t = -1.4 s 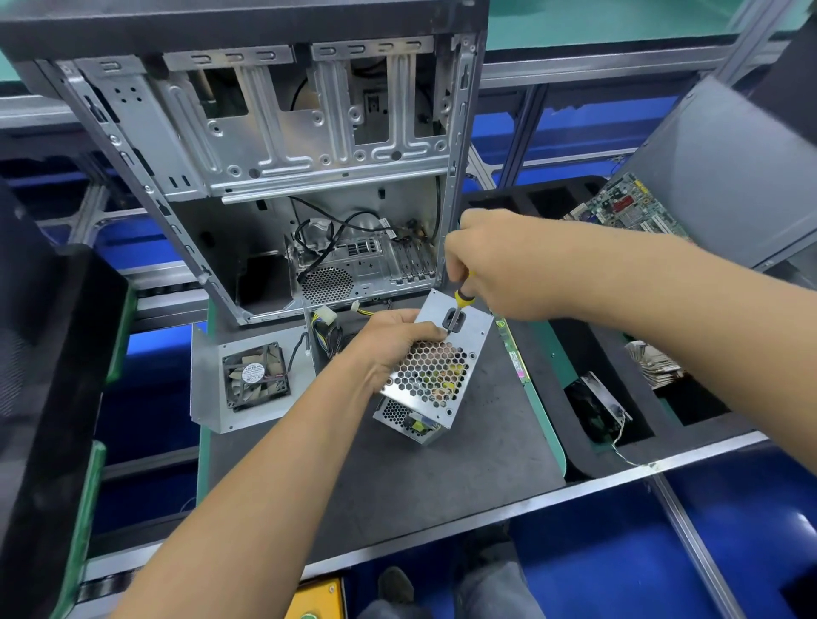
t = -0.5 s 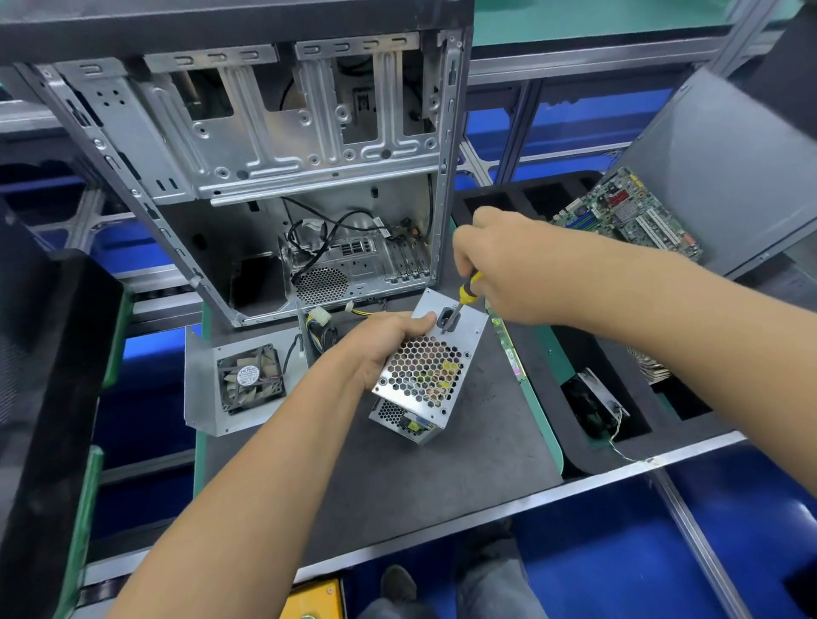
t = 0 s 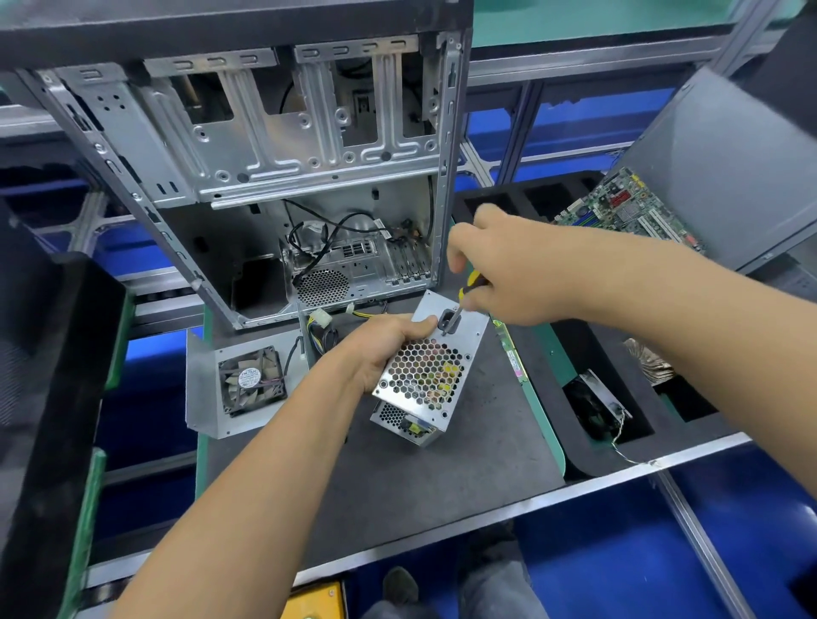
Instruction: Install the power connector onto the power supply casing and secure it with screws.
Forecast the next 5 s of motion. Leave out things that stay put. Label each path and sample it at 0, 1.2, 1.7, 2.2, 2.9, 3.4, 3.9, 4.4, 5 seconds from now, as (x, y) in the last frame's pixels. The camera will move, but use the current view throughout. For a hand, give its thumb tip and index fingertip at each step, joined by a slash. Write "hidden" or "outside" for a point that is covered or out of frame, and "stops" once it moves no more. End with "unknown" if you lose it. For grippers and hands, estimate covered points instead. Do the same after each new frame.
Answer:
open metal power supply with circuit board: (428, 366) (428, 366) (428, 366) (428, 367) (429, 369) (430, 369) (444, 358) (449, 350) (448, 349)
yellow and black screwdriver: (470, 283) (471, 300) (468, 287) (527, 250) (532, 275) (509, 259) (476, 254) (479, 262) (474, 265)
left hand: (437, 326)/(447, 330) (436, 329)/(444, 331) (437, 328)/(447, 331) (445, 307)/(447, 317) (458, 306)/(456, 306) (453, 309)/(455, 307) (479, 355)/(432, 301) (463, 377)/(424, 324) (462, 378)/(425, 324)
right hand: (461, 290)/(465, 274) (465, 275)/(483, 273) (461, 293)/(465, 270) (514, 247)/(517, 251) (531, 264)/(526, 274) (484, 269)/(500, 258) (472, 259)/(466, 225) (464, 229)/(481, 216) (477, 238)/(473, 230)

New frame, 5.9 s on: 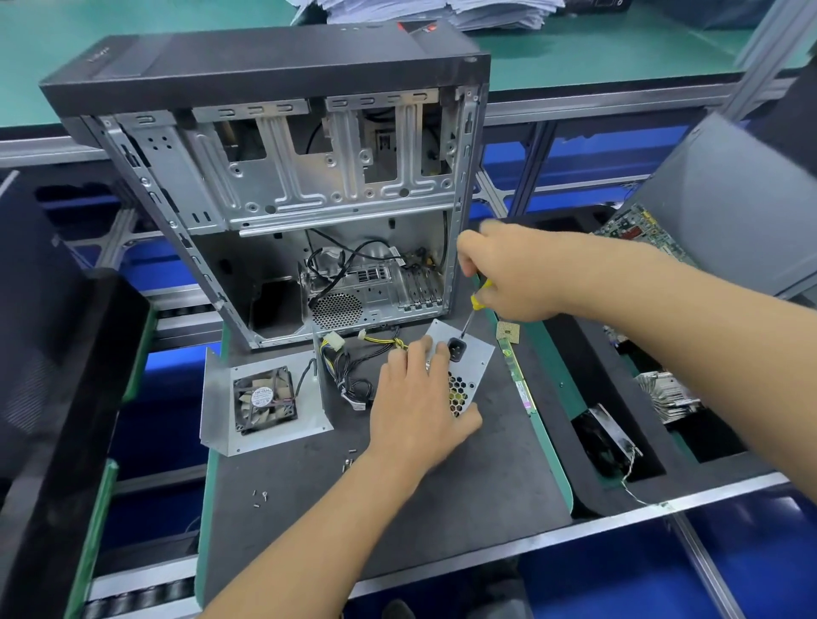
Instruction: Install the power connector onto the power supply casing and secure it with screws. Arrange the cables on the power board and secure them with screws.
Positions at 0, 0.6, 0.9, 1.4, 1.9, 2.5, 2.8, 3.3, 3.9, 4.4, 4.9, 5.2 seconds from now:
open metal power supply with circuit board: (457, 379) (461, 379) (460, 380) (461, 381) (460, 381) (460, 379) (459, 380) (459, 380) (461, 385) (432, 397) (413, 388) (415, 389)
yellow and black screwdriver: (479, 299) (483, 296) (485, 298) (488, 302) (488, 301) (485, 302) (487, 299) (483, 302) (514, 276) (543, 409) (508, 417) (508, 417)
left hand: (467, 410)/(433, 355) (467, 411)/(435, 357) (468, 409)/(434, 356) (468, 410)/(434, 356) (469, 407)/(433, 354) (468, 410)/(433, 355) (468, 409)/(434, 355) (469, 408)/(434, 355) (484, 408)/(424, 322) (436, 451)/(468, 419) (434, 444)/(434, 425) (425, 449)/(435, 439)
right hand: (483, 282)/(477, 278) (490, 280)/(481, 276) (490, 279)/(496, 285) (489, 289)/(478, 282) (484, 291)/(485, 284) (488, 283)/(480, 282) (492, 278)/(494, 275) (473, 289)/(477, 284) (514, 266)/(529, 262) (538, 423)/(549, 434) (509, 386)/(508, 393) (456, 296)/(441, 324)

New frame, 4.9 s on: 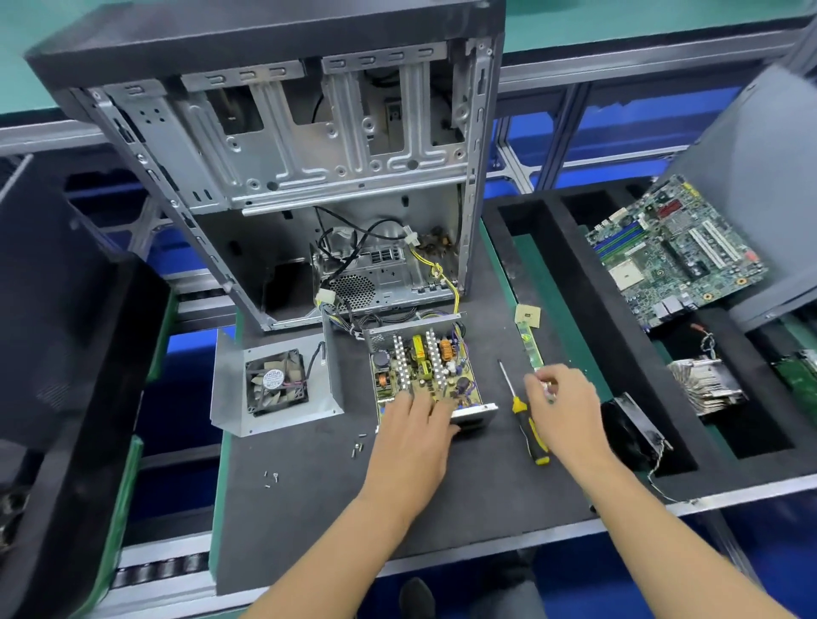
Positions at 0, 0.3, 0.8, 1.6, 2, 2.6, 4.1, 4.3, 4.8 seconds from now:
small black cooling fan: (274, 382) (274, 382) (274, 382) (280, 334) hidden hidden hidden hidden hidden
left hand: (445, 432)/(445, 412) (436, 437)/(446, 427) (449, 418)/(445, 409) (305, 365)/(279, 292) (430, 409)/(434, 335) (442, 407)/(438, 385) (443, 436)/(441, 403) stops
right hand: (527, 373)/(526, 380) (471, 277)/(456, 307) (422, 309)/(426, 318) (474, 296)/(466, 294) (465, 372)/(452, 352) (487, 392)/(479, 396) (482, 411)/(483, 398) (488, 411)/(483, 403) (489, 409)/(481, 408)

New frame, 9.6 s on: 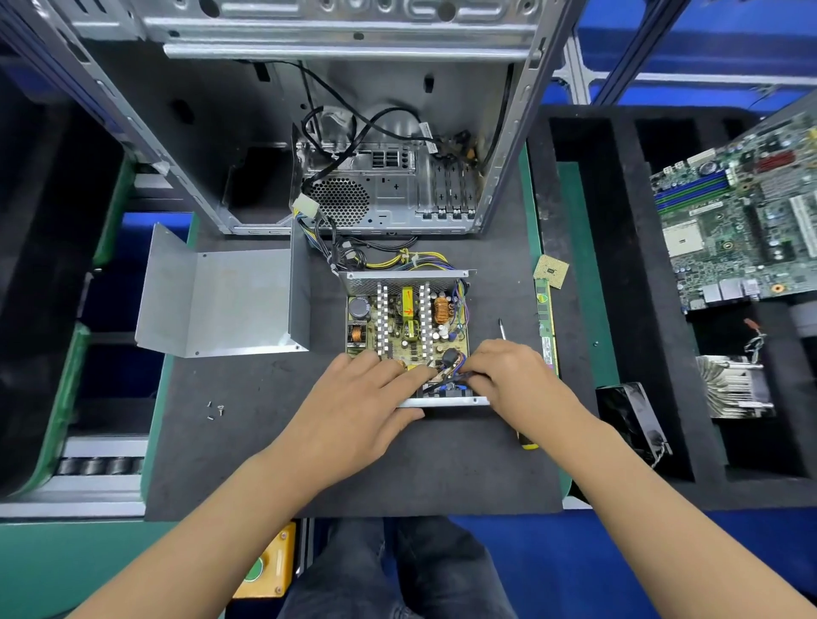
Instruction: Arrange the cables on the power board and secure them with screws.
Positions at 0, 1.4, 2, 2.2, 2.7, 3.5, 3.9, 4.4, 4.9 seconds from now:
yellow and black screwdriver: (521, 434) (521, 434) (521, 434) (521, 434) (521, 434) (497, 412) (505, 410) (410, 472) (399, 476)
left hand: (420, 406)/(424, 369) (399, 415)/(393, 348) (313, 402)/(305, 380) (328, 394)/(321, 368) (302, 395)/(326, 382) (321, 388)/(331, 379) (308, 369)/(314, 368) (339, 386)/(345, 372) (334, 382)/(343, 373)
right hand: (467, 368)/(458, 365) (505, 337)/(493, 325) (353, 441)/(350, 430) (372, 428)/(366, 417) (388, 442)/(378, 431) (490, 421)/(515, 408) (513, 415)/(518, 409) (419, 456)/(419, 427) (413, 454)/(411, 442)

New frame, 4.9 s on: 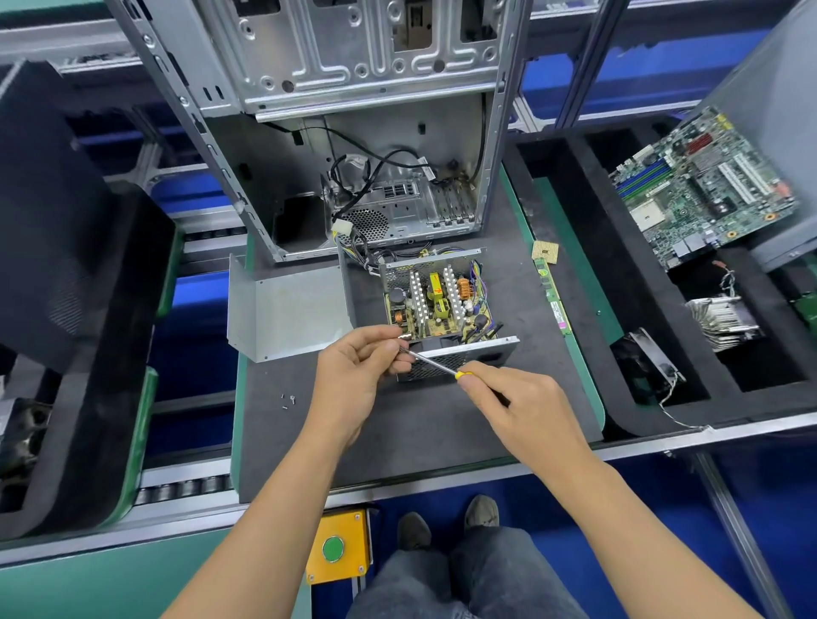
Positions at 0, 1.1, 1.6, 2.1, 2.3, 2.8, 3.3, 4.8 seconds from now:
open metal power supply with circuit board: (440, 313) (440, 310) (440, 312) (442, 314) (442, 312) (444, 321) (446, 303) (509, 328)
yellow and black screwdriver: (463, 376) (500, 365) (564, 322) (538, 310) (536, 303) (525, 308) (522, 273) (569, 288)
small silver screw: (406, 350) (465, 322) (483, 297) (498, 276) (494, 275) (501, 262) (512, 222) (580, 233)
left hand: (391, 344)/(398, 333) (451, 381)/(431, 331) (446, 351)/(444, 341) (422, 322)/(421, 340) (442, 331)/(438, 337) (448, 364)/(443, 339) (448, 349)/(444, 322) (503, 375)/(525, 343)
right hand: (469, 373)/(463, 377) (504, 365)/(492, 372) (557, 320)/(565, 359) (532, 311)/(537, 332) (529, 307)/(538, 325) (498, 319)/(510, 333) (497, 266)/(482, 299) (538, 295)/(536, 304)

